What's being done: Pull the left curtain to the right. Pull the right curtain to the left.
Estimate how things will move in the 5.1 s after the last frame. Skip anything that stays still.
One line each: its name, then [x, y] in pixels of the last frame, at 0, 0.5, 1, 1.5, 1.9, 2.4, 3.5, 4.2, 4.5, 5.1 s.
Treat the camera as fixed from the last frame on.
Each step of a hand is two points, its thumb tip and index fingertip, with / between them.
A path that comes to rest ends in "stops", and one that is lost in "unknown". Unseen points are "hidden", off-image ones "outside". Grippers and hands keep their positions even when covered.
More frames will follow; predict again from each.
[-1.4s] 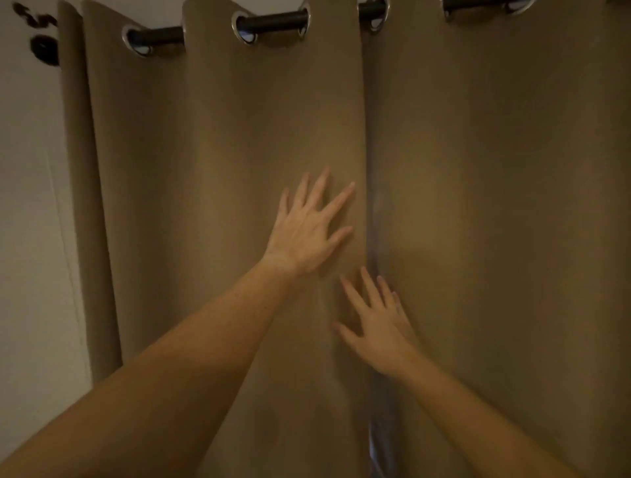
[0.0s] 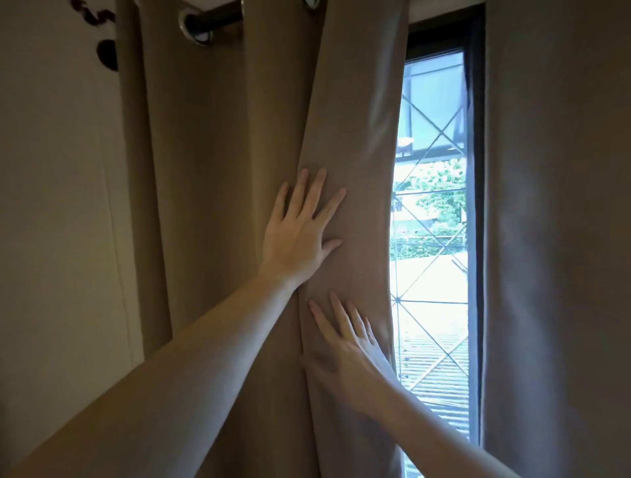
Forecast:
brown grommet curtain panel: [271, 227] [215, 227] [185, 239] [168, 241] [150, 236] [139, 244] [175, 262] [185, 265] [185, 265] hidden
brown grommet curtain panel: [560, 237] [560, 237] [560, 237] [560, 237] [560, 237] [560, 237] [560, 237] [560, 237] [560, 237] outside
left hand: [345, 235]/[341, 182] [266, 232]/[261, 186] [210, 236]/[202, 194] [177, 234]/[168, 197] [163, 230]/[155, 194] [157, 232]/[148, 198] [235, 237]/[221, 201] [391, 240]/[381, 190] [484, 228]/[476, 173] [579, 209]/[571, 146]
right hand: [306, 356]/[316, 301] [226, 344]/[237, 292] [169, 338]/[186, 291] [141, 329]/[149, 286] [123, 318]/[134, 280] [116, 322]/[131, 283] [216, 351]/[224, 306] [362, 379]/[369, 323] [426, 361]/[436, 306] [497, 337]/[511, 287]

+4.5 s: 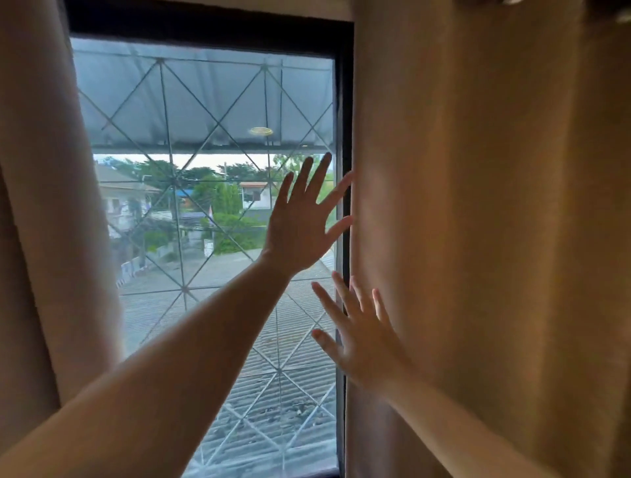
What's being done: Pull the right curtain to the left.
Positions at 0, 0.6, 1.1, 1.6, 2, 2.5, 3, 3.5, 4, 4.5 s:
brown grommet curtain panel: [488, 237] [449, 235] [481, 236] [567, 223] [619, 223] outside outside outside outside outside
left hand: [354, 212]/[348, 167] [408, 199]/[403, 154] [438, 204]/[434, 159] [487, 200]/[483, 159] [528, 202]/[520, 161] [569, 201]/[567, 162] [602, 201]/[602, 164] outside outside outside
right hand: [314, 327]/[320, 279] [360, 298]/[368, 258] [390, 289]/[398, 256] [444, 282]/[448, 249] [484, 279]/[486, 247] [523, 268]/[528, 239] [553, 261]/[560, 237] [596, 261]/[600, 235] [623, 257]/[625, 232] outside

